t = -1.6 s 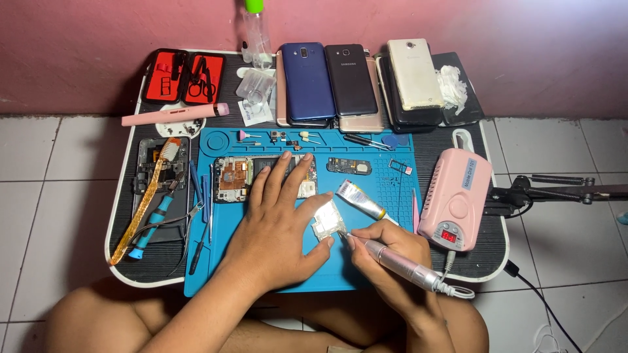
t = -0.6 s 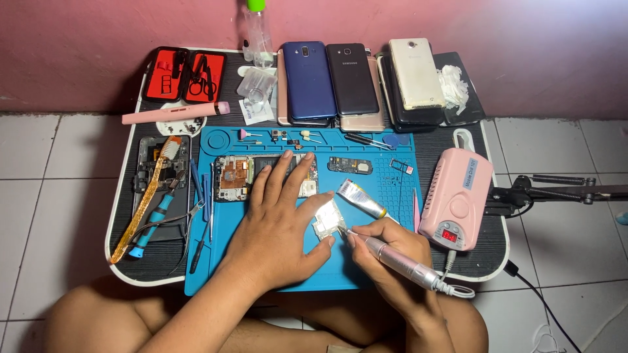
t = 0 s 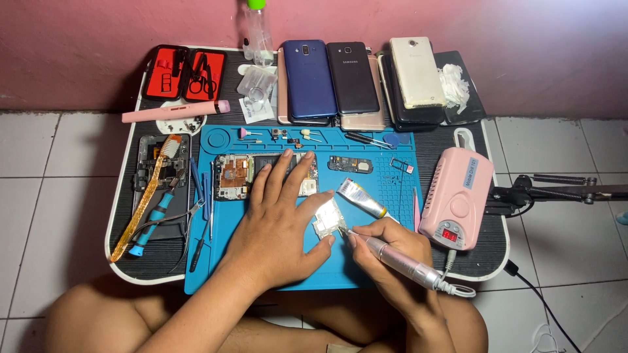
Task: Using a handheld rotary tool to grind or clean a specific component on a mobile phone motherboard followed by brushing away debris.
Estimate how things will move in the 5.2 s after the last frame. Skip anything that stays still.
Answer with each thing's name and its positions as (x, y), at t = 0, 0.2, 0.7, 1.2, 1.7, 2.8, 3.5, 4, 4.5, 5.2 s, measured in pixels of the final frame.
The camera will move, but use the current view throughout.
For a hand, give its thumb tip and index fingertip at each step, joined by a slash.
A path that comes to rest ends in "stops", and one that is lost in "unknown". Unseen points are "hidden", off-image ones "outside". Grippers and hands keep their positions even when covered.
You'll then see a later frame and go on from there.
right hand: (352, 240)/(353, 237) (352, 240)/(353, 237) (355, 239)/(356, 236) (357, 239)/(358, 237) (358, 240)/(358, 240) (358, 243)/(363, 236) (368, 253)/(370, 242) stops

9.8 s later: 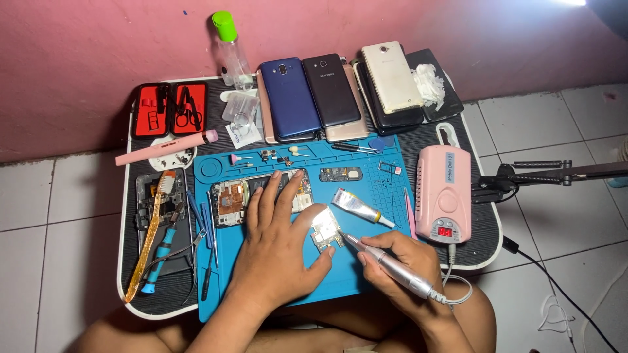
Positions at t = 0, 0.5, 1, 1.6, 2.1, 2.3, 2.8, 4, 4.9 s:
silver handheld rotary tool: (399, 271) (401, 271) (403, 280) (400, 287) (397, 292) (395, 293) stops
left hand: (329, 250)/(324, 210) (320, 256)/(334, 209) (318, 246)/(332, 210) (328, 260)/(326, 219) (326, 262)/(321, 228) (326, 260)/(320, 228) (325, 262)/(321, 229) (326, 259)/(328, 223) (326, 260)/(331, 220)
right hand: (361, 257)/(362, 245) (367, 257)/(366, 245) (364, 267)/(365, 252) (360, 271)/(363, 255) (356, 274)/(364, 264) (353, 274)/(362, 263) (354, 272)/(362, 263) (354, 276)/(361, 267) (353, 270)/(364, 264)

